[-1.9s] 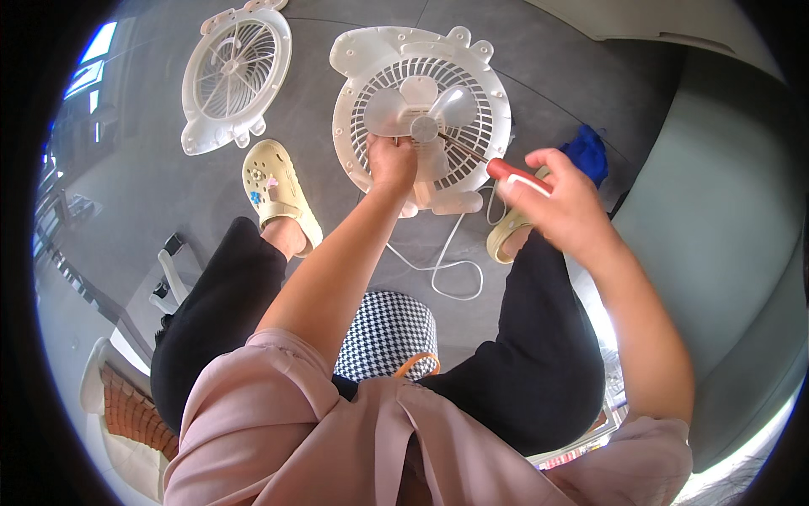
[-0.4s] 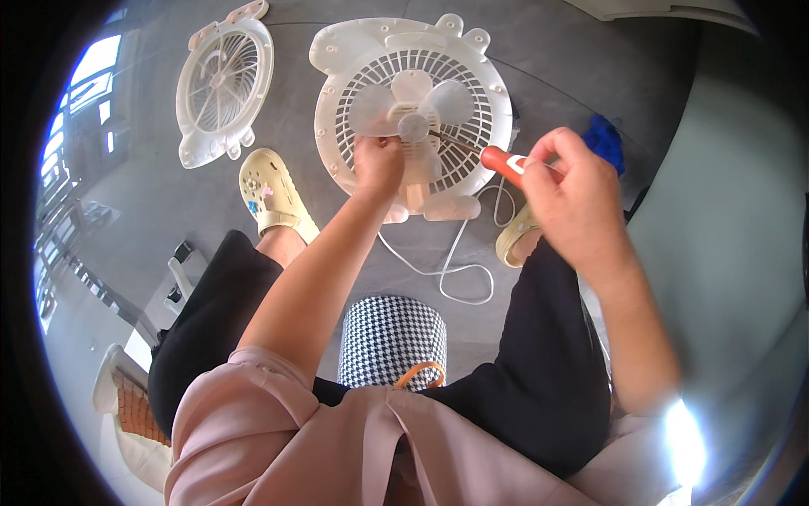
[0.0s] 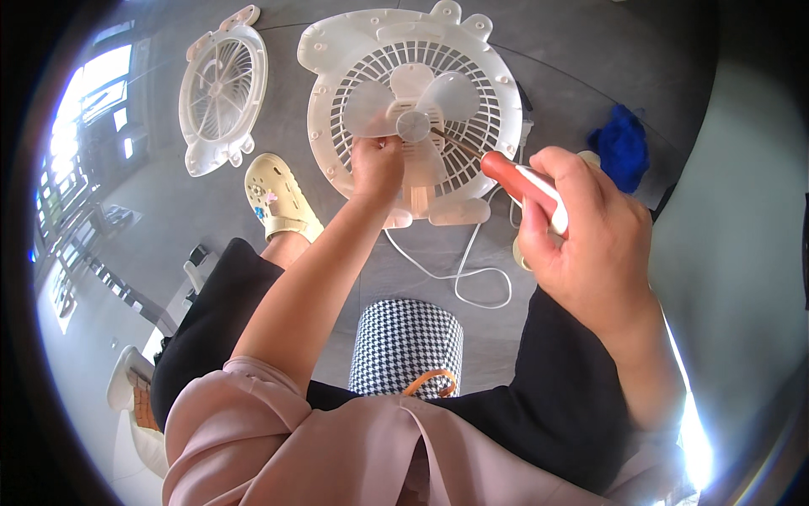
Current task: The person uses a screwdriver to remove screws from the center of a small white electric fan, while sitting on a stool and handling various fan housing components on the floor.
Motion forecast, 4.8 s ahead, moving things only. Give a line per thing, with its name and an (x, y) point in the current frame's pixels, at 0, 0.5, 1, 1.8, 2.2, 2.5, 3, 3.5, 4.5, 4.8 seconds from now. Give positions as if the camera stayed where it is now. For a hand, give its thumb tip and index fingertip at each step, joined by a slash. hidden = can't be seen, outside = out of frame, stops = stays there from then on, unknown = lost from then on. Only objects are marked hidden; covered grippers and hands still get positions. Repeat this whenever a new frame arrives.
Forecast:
red and white screwdriver: (501, 168) (505, 165) (508, 155) (497, 149) (488, 148) (487, 150) (482, 151) (474, 157) (482, 158) (509, 169)
small white fan body with blades: (413, 119) (411, 119) (412, 118) (411, 119) (411, 119) (415, 118) (414, 119) (415, 119) (436, 106) (443, 102)
left hand: (393, 134)/(397, 117) (390, 133)/(393, 116) (392, 133)/(394, 117) (393, 132)/(395, 116) (387, 133)/(397, 116) (386, 135)/(397, 116) (388, 135)/(398, 116) (390, 135)/(400, 116) (446, 157)/(410, 134) (446, 147)/(412, 136)
right hand: (533, 210)/(545, 175) (536, 200)/(559, 169) (558, 173)/(567, 142) (540, 185)/(550, 130) (528, 188)/(519, 143) (526, 185)/(519, 146) (521, 188)/(526, 147) (515, 199)/(502, 163) (512, 172)/(555, 176) (534, 178)/(563, 213)

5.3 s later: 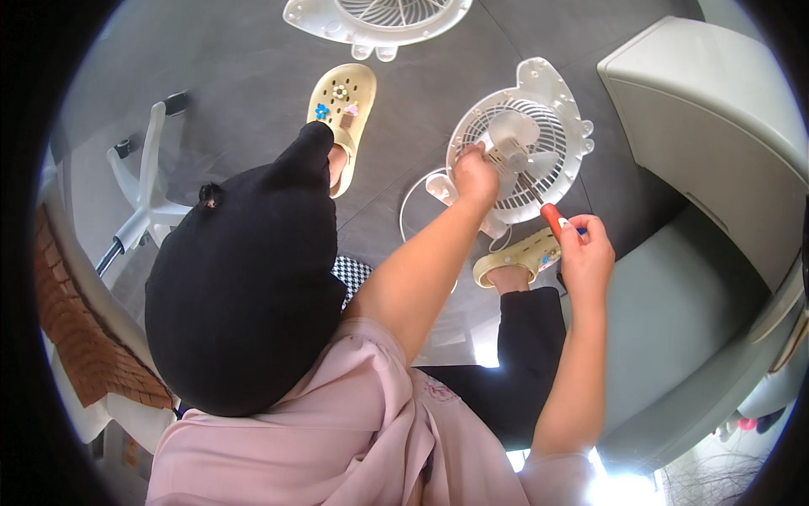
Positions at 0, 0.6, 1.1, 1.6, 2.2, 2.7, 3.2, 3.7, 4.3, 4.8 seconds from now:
red and white screwdriver: (551, 215) (544, 220) (549, 219) (547, 221) (549, 219) (542, 226) (545, 225) (558, 241) (537, 232) (529, 216)
small white fan body with blades: (516, 149) (509, 149) (507, 149) (504, 148) (503, 147) (495, 143) (494, 144) (493, 142) (499, 146) (503, 150)
right hand: (567, 225)/(570, 226) (555, 238)/(563, 233) (561, 233)/(561, 232) (554, 233)/(557, 230) (560, 232)/(559, 227) (541, 244)/(544, 244) (542, 260)/(553, 249) (560, 270)/(565, 268) (538, 270)/(550, 251) (527, 252)/(543, 236)

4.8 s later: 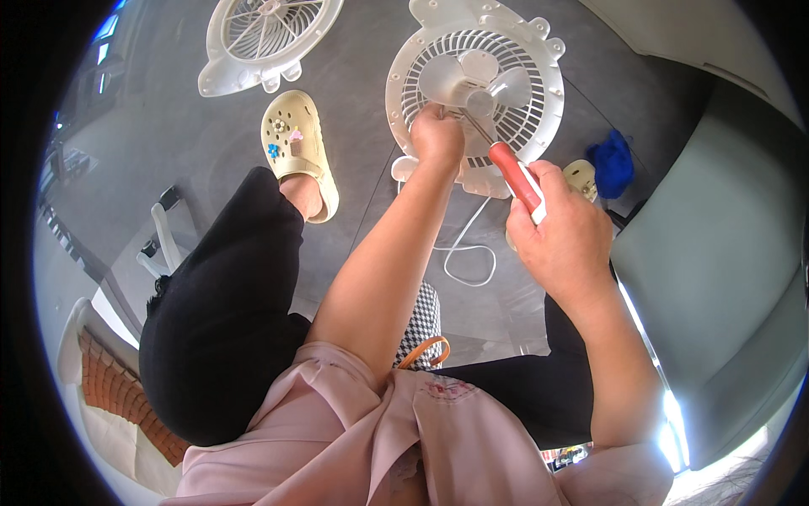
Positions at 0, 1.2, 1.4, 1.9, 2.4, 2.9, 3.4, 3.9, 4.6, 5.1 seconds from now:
red and white screwdriver: (506, 159) (493, 153) (497, 153) (498, 153) (495, 144) (509, 147) (483, 149) (498, 143) (488, 147) (492, 140)
left hand: (445, 119)/(448, 107) (457, 120)/(458, 113) stops
right hand: (519, 204)/(534, 177) (509, 195)/(520, 181) (516, 195)/(527, 183) (519, 198)/(526, 174) (511, 165)/(524, 164) (523, 172)/(520, 163) (495, 181)/(500, 156) (517, 180)/(526, 161) (500, 177)/(524, 164) (508, 181)/(523, 159)

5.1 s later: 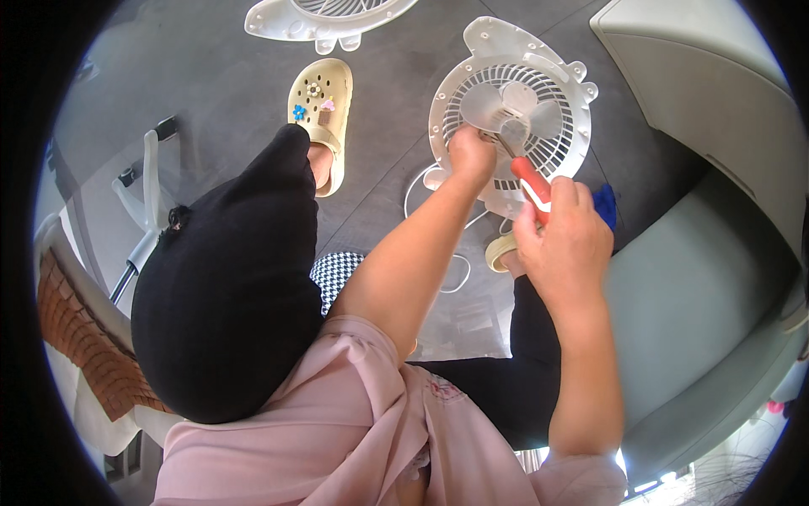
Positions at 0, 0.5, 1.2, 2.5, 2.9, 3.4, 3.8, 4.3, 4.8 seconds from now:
red and white screwdriver: (525, 172) (530, 176) (526, 179) (531, 157) (527, 162) (519, 133) (525, 137) (518, 137) (518, 139)
small white fan body with blades: (509, 124) (512, 124) (510, 123) (490, 108) (489, 104) (487, 105) (498, 111) (494, 104) (485, 99)
left hand: (482, 137)/(485, 127) (482, 139)/(486, 130) (483, 136)/(482, 128) (556, 163)/(549, 142) (545, 158)/(545, 125) (488, 140)/(482, 113) (488, 161)/(484, 142) (506, 142)/(500, 115) (445, 93)/(439, 83)
right hand: (527, 210)/(546, 196) (531, 210)/(555, 197) (536, 204)/(553, 204) (550, 187)/(548, 154) (537, 186)/(541, 155) (539, 159)/(542, 141) (549, 145)/(552, 142) (536, 171)/(539, 127) (532, 168)/(521, 139)

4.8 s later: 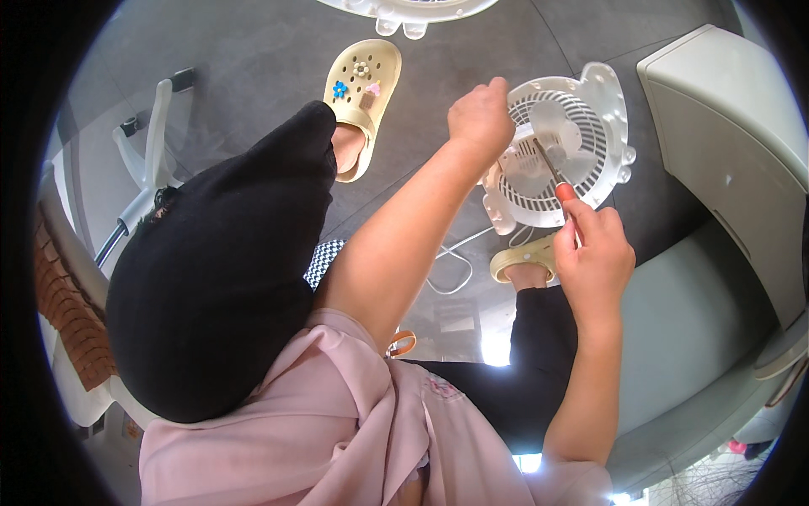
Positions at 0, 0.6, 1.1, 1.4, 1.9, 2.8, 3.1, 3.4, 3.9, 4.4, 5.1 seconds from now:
red and white screwdriver: (566, 196) (559, 224) (572, 219) (567, 224) (555, 228) (567, 241) (573, 234) (565, 238) (570, 229) (574, 246) (577, 240)
small white fan body with blades: (552, 151) (549, 167) (550, 183) (561, 199) (558, 173) (568, 177) (558, 173) (568, 174) (557, 166) (559, 158) (558, 150)
left hand: (502, 110)/(499, 97) (492, 135)/(489, 121) (487, 136)/(484, 122) (479, 97)/(482, 84) (503, 147)/(550, 133) (529, 144)/(551, 137) (524, 144)/(544, 133) (526, 145)/(547, 135) (522, 144)/(547, 133) (560, 252)/(573, 239) (562, 252)/(577, 236)
right hand: (570, 228)/(570, 199) (567, 252)/(590, 227) (593, 228)/(589, 226) (562, 236)/(576, 221) (549, 262)/(562, 234) (553, 272)/(565, 248) (582, 257)/(586, 246) (552, 277)/(563, 246) (583, 247)/(587, 244) (564, 278)/(589, 249) (578, 254)/(589, 251)

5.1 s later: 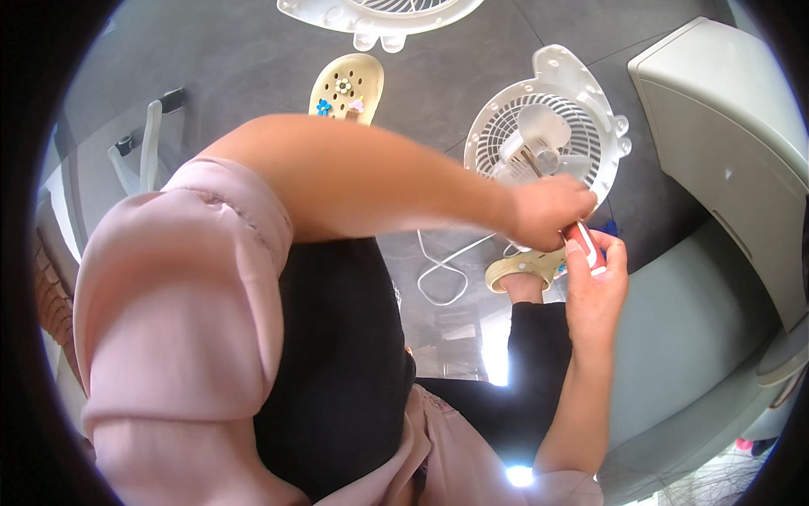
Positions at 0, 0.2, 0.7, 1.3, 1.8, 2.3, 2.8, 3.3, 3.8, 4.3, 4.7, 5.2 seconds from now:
red and white screwdriver: (571, 229) (578, 231) (552, 207) (571, 222) (569, 239) (575, 230) (568, 230) (570, 225) (560, 229) (571, 228) stops
small white fan body with blades: (541, 144) (548, 150) (537, 147) (557, 161) stops
left hand: (559, 247)/(573, 228) (563, 241)/(577, 224) (538, 149)/(565, 131) (491, 132)/(496, 128) (497, 143)/(498, 141) (494, 143)/(496, 140) (492, 140)/(491, 137) (494, 142)/(494, 140) (487, 153)/(493, 145) (493, 142)/(491, 141) stops
right hand: (575, 242)/(586, 239) (568, 242)/(582, 240) (560, 245)/(581, 239) (588, 249)/(589, 253) (567, 274)/(592, 246) (591, 251)/(596, 248) (579, 265)/(594, 245) (581, 255)/(595, 244) (568, 274)/(572, 245) (583, 254)/(591, 244) (574, 265)/(577, 243) (581, 259)/(586, 244)

